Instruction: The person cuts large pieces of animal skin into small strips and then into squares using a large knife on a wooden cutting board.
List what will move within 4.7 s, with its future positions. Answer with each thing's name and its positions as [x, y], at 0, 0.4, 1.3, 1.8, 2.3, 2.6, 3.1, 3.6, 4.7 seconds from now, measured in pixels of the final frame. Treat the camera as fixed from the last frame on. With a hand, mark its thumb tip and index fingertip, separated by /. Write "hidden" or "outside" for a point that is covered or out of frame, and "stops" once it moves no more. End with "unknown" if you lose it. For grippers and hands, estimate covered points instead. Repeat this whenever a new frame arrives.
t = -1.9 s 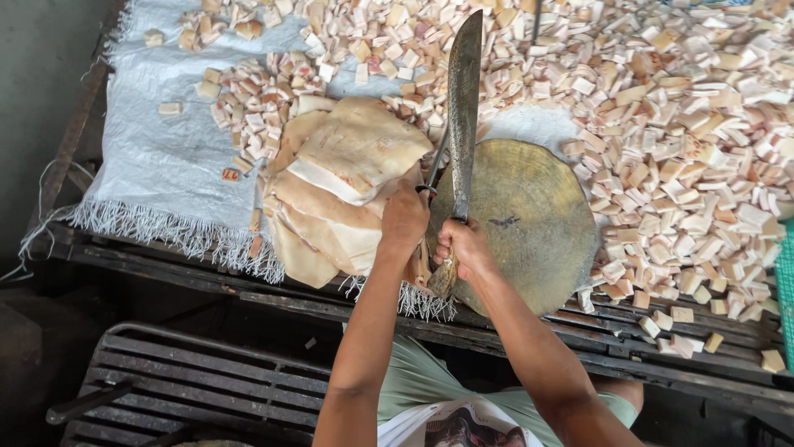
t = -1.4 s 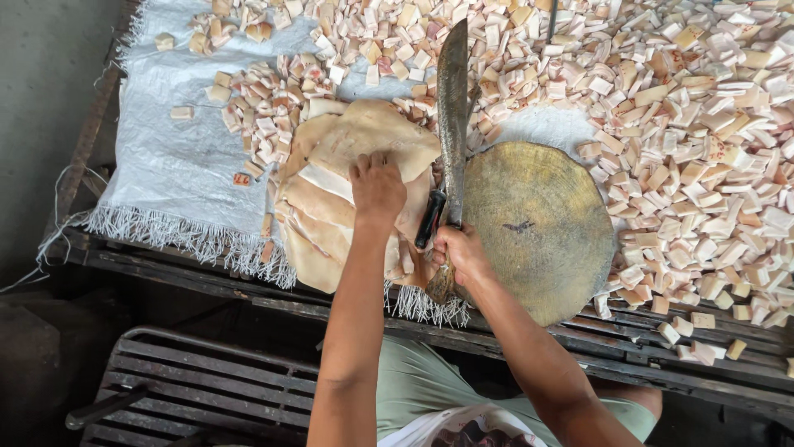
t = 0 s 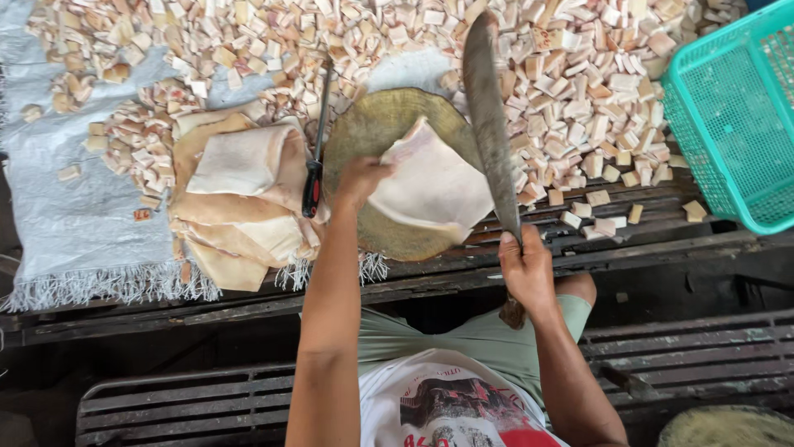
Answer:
large machete knife: [495, 161] [466, 207] [640, 168] [459, 219] [463, 175] [439, 227] [424, 212] [463, 185] [460, 197]
pale sheet of animal skin: [429, 183] [432, 198] [424, 180] [416, 198] [407, 203] [393, 218] [391, 231] [389, 238] [403, 216]
left hand: [395, 168]/[390, 172] [410, 223]/[386, 214] [409, 224]/[382, 202] [400, 242]/[391, 226] [396, 256]/[382, 233] [395, 258]/[384, 235] [389, 270]/[378, 244] [387, 274]/[371, 244] [378, 215]/[352, 195]
right hand: [504, 235]/[506, 241] [493, 272]/[500, 240] [550, 288]/[584, 270] [499, 301]/[500, 267] [505, 286]/[518, 255] [483, 298]/[477, 265] [468, 285]/[463, 253] [472, 276]/[470, 241] [492, 276]/[494, 243]

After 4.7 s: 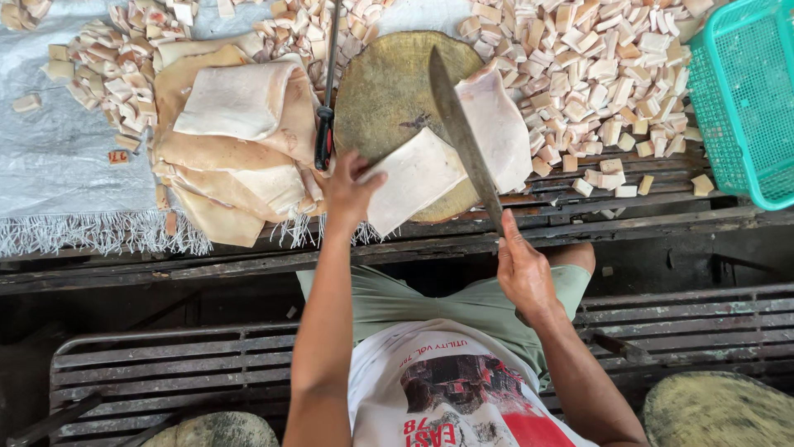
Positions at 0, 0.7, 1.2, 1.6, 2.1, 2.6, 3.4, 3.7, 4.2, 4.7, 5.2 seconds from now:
large machete knife: [474, 161] [619, 109] [472, 167] [442, 173] [444, 194] [430, 180] [447, 181] [426, 187] [436, 194] [503, 168] [525, 170]
pale sheet of animal skin: [409, 180] [409, 178] [408, 179] [405, 180] [400, 192] [403, 182] [405, 186] [410, 179] [410, 179] [440, 165] [446, 168]
left hand: [383, 177]/[355, 154] [368, 191]/[358, 184] [374, 189]/[361, 184] [373, 191]/[364, 185] [373, 194]/[366, 186] [387, 187]/[375, 179] [393, 185]/[371, 171] [388, 190]/[376, 187] [370, 196]/[354, 179] [417, 202]/[445, 137] [409, 213]/[487, 157]
right hand: [501, 245]/[507, 211] [536, 237]/[569, 215] [501, 254]/[507, 219] [483, 244]/[484, 210] [486, 262]/[482, 228] [474, 259]/[470, 224] [486, 259]/[486, 223] [470, 261]/[466, 226] [478, 258]/[478, 222] [513, 238]/[526, 201] [522, 231]/[542, 200]

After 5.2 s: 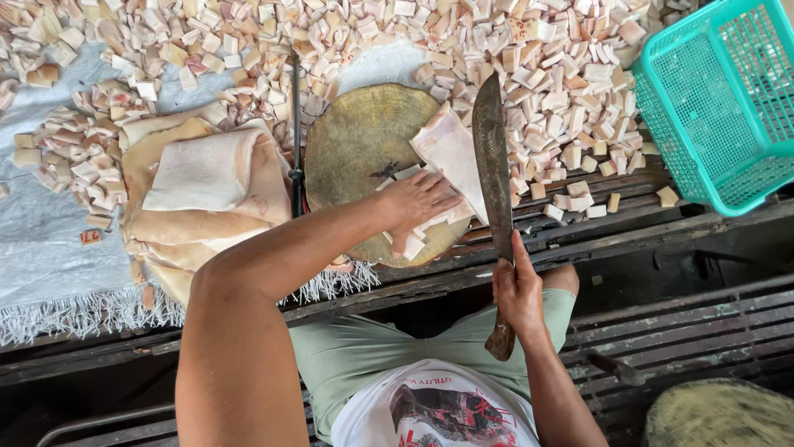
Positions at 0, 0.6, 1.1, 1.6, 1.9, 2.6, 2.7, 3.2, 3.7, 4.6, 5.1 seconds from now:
large machete knife: [496, 205] [480, 207] [460, 206] [470, 204] [488, 203] [503, 217] [491, 218] [439, 217] [437, 219] [540, 176] [448, 206]
pale sheet of animal skin: [419, 214] [408, 235] [399, 232] [325, 135] [320, 145] stops
pinkish half sheet of skin: [453, 151] [453, 151] [453, 151] [453, 151] [453, 151] [433, 202] [407, 222] [393, 232] [393, 230] [403, 225] [401, 227]
left hand: [390, 260]/[459, 196] [388, 246]/[413, 214] [382, 234]/[396, 215] [334, 157]/[311, 115] [411, 135]/[377, 98] [394, 210]/[385, 202] [368, 234]/[358, 224] [367, 256]/[350, 254] [363, 255]/[347, 249] [380, 252]/[365, 248] [390, 241]/[376, 236]
right hand: [502, 265]/[517, 232] [491, 264]/[502, 231] [472, 260]/[483, 224] [477, 259]/[491, 223] [492, 257]/[508, 223] [507, 271]/[523, 237] [498, 277]/[511, 241] [476, 289]/[473, 253] [481, 302]/[477, 263] [530, 295]/[554, 280] [485, 284]/[485, 249]

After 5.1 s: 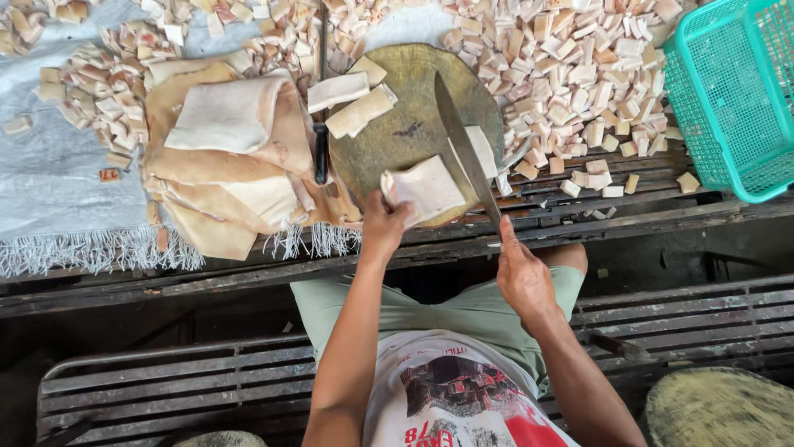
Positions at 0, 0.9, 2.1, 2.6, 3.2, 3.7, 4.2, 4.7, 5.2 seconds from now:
large machete knife: [474, 171] [452, 182] [439, 191] [503, 178] [517, 183] [506, 172] [478, 152] [474, 133] [496, 182]
pinkish half sheet of skin: [424, 189] [429, 179] [439, 173] [471, 163] [472, 170] [466, 179] [408, 122] [381, 96] [381, 96]
short pink skin strip: hidden hidden hidden hidden [425, 192] [425, 192] [379, 153] [375, 129] [375, 129]
left hand: [410, 203]/[397, 197] [406, 198]/[385, 168] [406, 184]/[380, 157] [453, 179]/[484, 147] [437, 197]/[486, 135] [443, 189]/[472, 161] [401, 129]/[411, 105] [428, 139]/[437, 108] [442, 195]/[440, 162]
right hand: [503, 252]/[507, 217] [495, 268]/[489, 230] [482, 273]/[480, 239] [515, 251]/[529, 216] [513, 237]/[532, 208] [497, 210]/[517, 187] [476, 195]/[492, 165] [472, 183]/[490, 151] [503, 237]/[515, 203]

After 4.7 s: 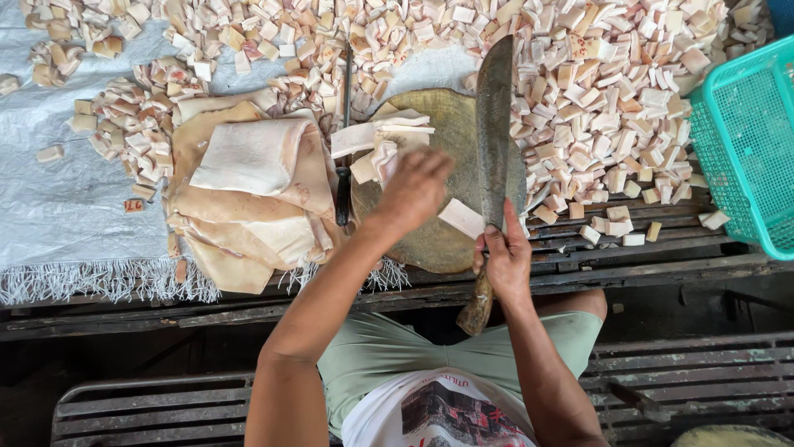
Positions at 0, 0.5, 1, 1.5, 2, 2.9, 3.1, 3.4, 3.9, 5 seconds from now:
large machete knife: [493, 180] [513, 228] [563, 184] [525, 206] [493, 224] [464, 239] [491, 238] [469, 267] [532, 222] [586, 205]
pale skin strip: [462, 219] [472, 227] [470, 228] [464, 234] [456, 239] [461, 244] [461, 244] [463, 243] hidden hidden
short pink skin strip: [385, 165] [385, 165] [385, 165] [385, 165] [385, 165] [385, 165] [385, 165] [385, 165] [406, 169] [462, 231]
left hand: [446, 184]/[456, 155] [458, 238]/[457, 205] [454, 252]/[451, 223] [453, 253]/[449, 231] [455, 254]/[445, 234] [459, 267]/[445, 238] [449, 270]/[445, 247] [390, 195]/[374, 178] [412, 175]/[404, 166] [447, 255]/[450, 225]
right hand: [489, 231]/[508, 198] [519, 284]/[532, 250] [560, 301]/[584, 277] [550, 309]/[566, 281] [527, 312]/[532, 279] [513, 335]/[510, 298] [522, 325]/[528, 291] [522, 353]/[520, 315] [548, 292]/[556, 259] [565, 316]/[592, 301]

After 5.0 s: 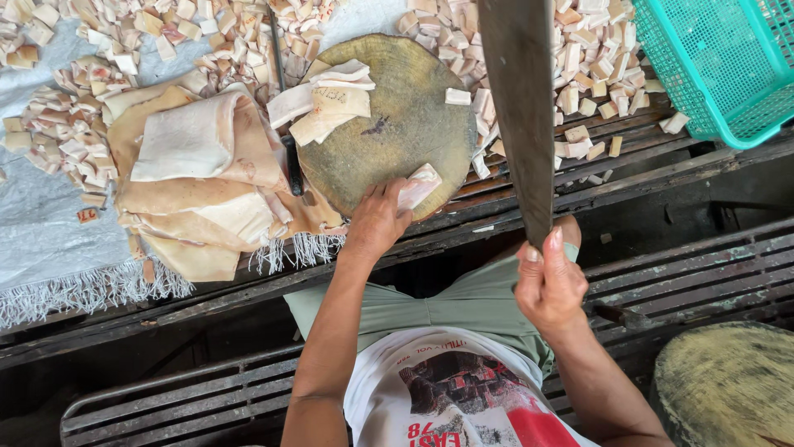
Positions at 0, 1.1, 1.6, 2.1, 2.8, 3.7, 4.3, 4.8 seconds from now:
large machete knife: [526, 130] [501, 126] [460, 151] [441, 188] [503, 138] [466, 174] [445, 177] [436, 184]
short pink skin strip: [418, 186] [408, 197] [401, 204] [405, 208] hidden hidden hidden hidden
cream skin strip: [325, 119] [325, 119] [325, 119] [325, 119] [339, 109] [423, 180] [417, 188] [419, 186]
left hand: [407, 213]/[403, 182] [406, 220]/[397, 197] [411, 221]/[395, 198] [410, 224]/[400, 199] [342, 131]/[325, 95] [417, 202]/[398, 175] stops
right hand: [526, 250]/[544, 228] [526, 259]/[544, 233] [514, 268]/[520, 237] [491, 276]/[489, 241] [526, 211]/[528, 180] [495, 247]/[500, 211] [493, 252]/[487, 217] [492, 260]/[485, 228]

